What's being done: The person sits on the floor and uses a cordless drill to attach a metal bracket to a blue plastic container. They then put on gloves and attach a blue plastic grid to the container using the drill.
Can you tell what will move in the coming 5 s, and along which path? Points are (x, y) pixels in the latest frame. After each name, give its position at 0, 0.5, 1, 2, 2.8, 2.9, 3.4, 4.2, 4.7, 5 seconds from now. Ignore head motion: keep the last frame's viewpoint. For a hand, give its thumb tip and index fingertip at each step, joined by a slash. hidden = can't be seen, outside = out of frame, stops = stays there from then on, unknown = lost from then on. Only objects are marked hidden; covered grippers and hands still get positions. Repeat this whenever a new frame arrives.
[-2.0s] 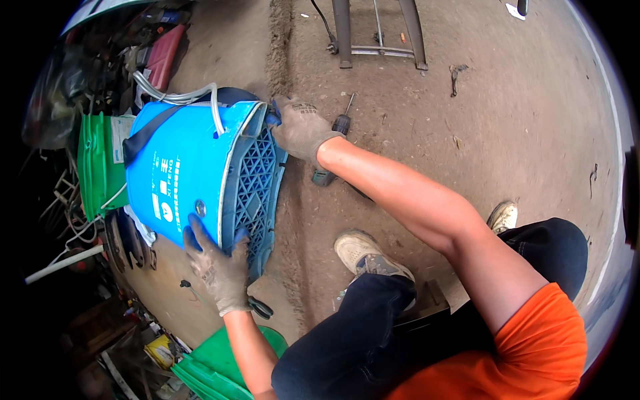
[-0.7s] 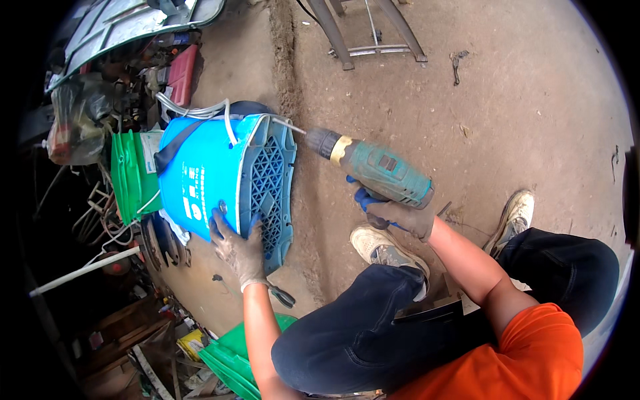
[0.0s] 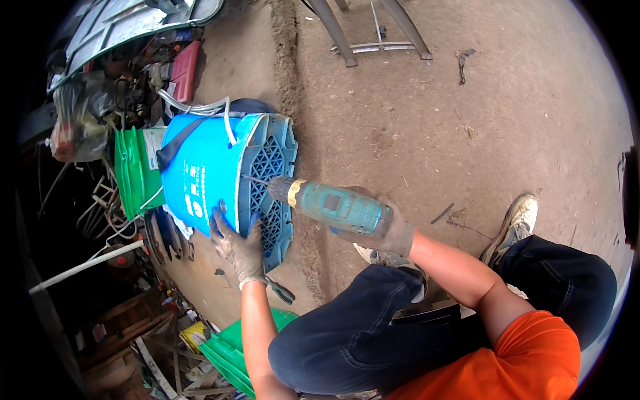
teal cordless drill: (333, 206) (332, 203) (330, 202) (329, 201) (325, 200) (327, 199) (367, 147) (360, 140) stops
right hand: (340, 239)/(336, 193) (337, 236)/(336, 193) (332, 237)/(330, 201) (329, 234)/(326, 199) (329, 233)/(325, 194) (333, 232)/(328, 191) (361, 173)/(357, 147) (353, 161)/(350, 144) stops

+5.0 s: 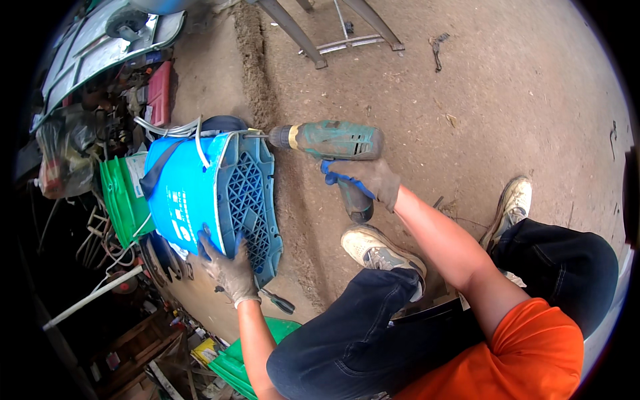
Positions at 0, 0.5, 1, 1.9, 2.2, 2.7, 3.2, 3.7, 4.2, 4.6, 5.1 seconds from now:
teal cordless drill: (333, 143) (331, 141) (330, 143) (394, 163) (394, 172) (382, 191) (388, 200) (376, 218) (373, 230) (367, 236) (353, 265)
small metal screw: hidden hidden hidden hidden hidden hidden hidden hidden (296, 243) (294, 239) (278, 234)
right hand: (329, 167)/(324, 151) (325, 166)/(321, 148) (328, 166)/(323, 148) (392, 186)/(381, 162) (390, 197)/(380, 169) (382, 220)/(368, 188) (389, 227)/(376, 205) (384, 246)/(373, 220) (382, 255)/(368, 229) (375, 263)/(361, 231) (367, 258)/(346, 243)

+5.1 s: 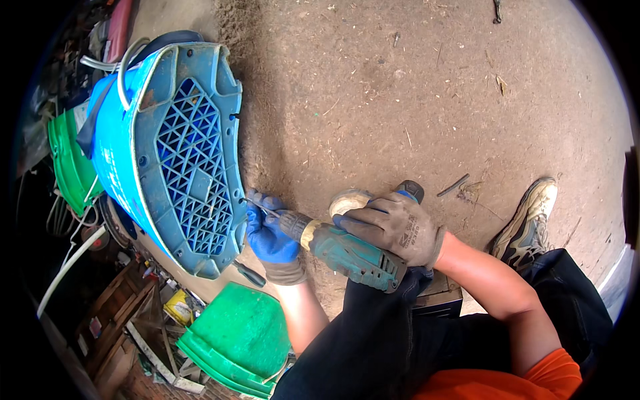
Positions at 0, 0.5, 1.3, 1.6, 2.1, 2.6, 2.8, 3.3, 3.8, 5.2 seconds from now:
teal cordless drill: (347, 254) (329, 241) (328, 233) (328, 231) (327, 230) (351, 228) (370, 207) (378, 189) (379, 172) (354, 176)
small metal screw: (245, 199) (233, 197) (234, 194) (233, 193) (232, 193) hidden hidden hidden (243, 153) (229, 134)
left hand: (249, 208)/(249, 193) (235, 205)/(234, 186) (256, 221)/(259, 197) (272, 222)/(276, 204) (275, 224)/(280, 207) (243, 205)/(247, 188) (247, 179)/(253, 163) (240, 158)/(243, 141) (236, 163)/(237, 139) (237, 148)/(239, 120)
right hand: (367, 245)/(340, 222) (347, 241)/(316, 206) (342, 221)/(313, 200) (341, 218)/(311, 201) (340, 217)/(310, 199) (373, 251)/(338, 190) (384, 237)/(360, 173) (378, 221)/(365, 167) (379, 211)/(368, 180) (343, 213)/(330, 187)

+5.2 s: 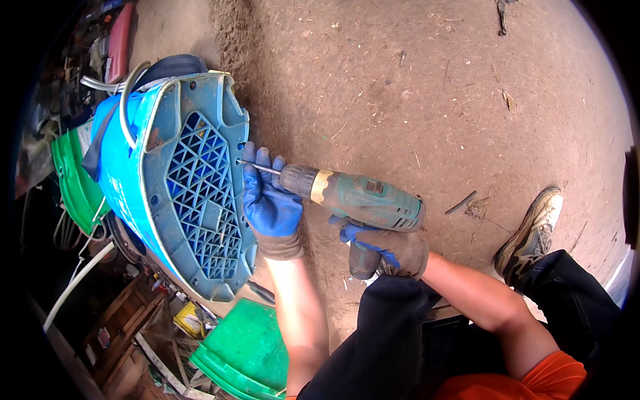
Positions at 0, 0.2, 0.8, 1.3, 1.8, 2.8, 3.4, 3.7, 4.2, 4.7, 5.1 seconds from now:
teal cordless drill: (364, 201) (360, 199) (356, 198) (356, 195) (354, 194) (432, 161) (427, 170) (397, 194) (426, 176) (449, 165) (434, 193)
left hand: (247, 174)/(247, 146) (247, 175)/(252, 150) (244, 179)/(246, 153) (243, 179)/(246, 154) (243, 178)/(247, 155) (287, 214)/(265, 184) (276, 284)/(270, 278) (247, 266)/(247, 264) (287, 280)/(273, 272) (274, 263)/(259, 249) (256, 251)/(237, 241)
right hand: (354, 238)/(340, 212) (348, 237)/(337, 213) (346, 236)/(336, 213) (346, 232)/(337, 206) (343, 230)/(333, 205) (424, 192)/(408, 171) (419, 199)/(403, 182) (394, 225)/(382, 211) (419, 209)/(407, 179) (464, 197)/(444, 171) (451, 218)/(447, 190)

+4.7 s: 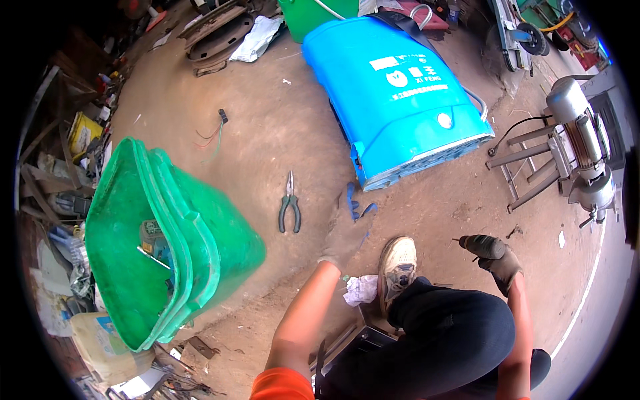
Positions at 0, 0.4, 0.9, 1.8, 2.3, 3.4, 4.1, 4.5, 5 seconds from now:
teal cordless drill: (484, 247) (463, 257) (482, 253) (468, 263) (478, 264) (496, 257) (496, 251) (458, 248) (438, 249)
left hand: (370, 209)/(351, 190) (376, 190)/(350, 167) (299, 240)/(280, 219) (326, 284)/(325, 275) (325, 256)/(322, 248) (400, 162)/(424, 114) (387, 173)/(398, 119) (395, 175)/(408, 115) (395, 163)/(401, 116)
right hand: (480, 263)/(477, 250) (464, 272)/(466, 261) (478, 270)/(478, 258) (471, 280)/(471, 266) (475, 281)/(476, 272) (497, 274)/(495, 269) (492, 272)/(493, 259) (450, 272)/(469, 225) (425, 276)/(454, 226)

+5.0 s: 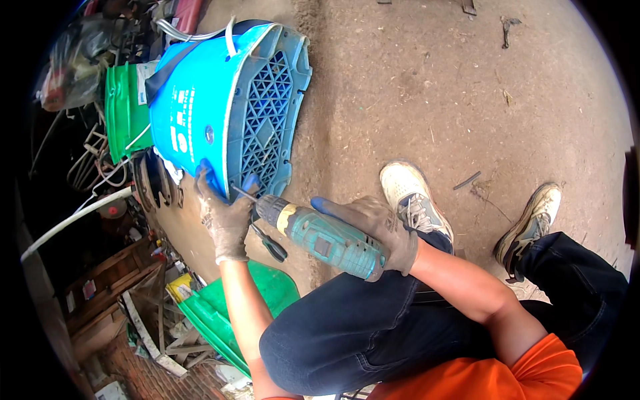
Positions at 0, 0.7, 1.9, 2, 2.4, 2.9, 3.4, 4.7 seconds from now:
teal cordless drill: (326, 238) (332, 229) (321, 240) (320, 240) (316, 241) (307, 242) (305, 241) (471, 71)
left hand: (251, 183)/(206, 164) (249, 178)/(209, 165) (248, 179)/(207, 166) (247, 178)/(207, 166) (245, 177)/(206, 164) (238, 179)/(200, 166) (238, 178)/(202, 165) (201, 173)/(194, 160)
right hand: (348, 262)/(322, 199) (332, 259)/(319, 198) (337, 261)/(312, 199) (337, 261)/(311, 198) (332, 262)/(307, 198) (329, 265)/(301, 201) (332, 269)/(299, 200) (472, 89)/(485, 51)

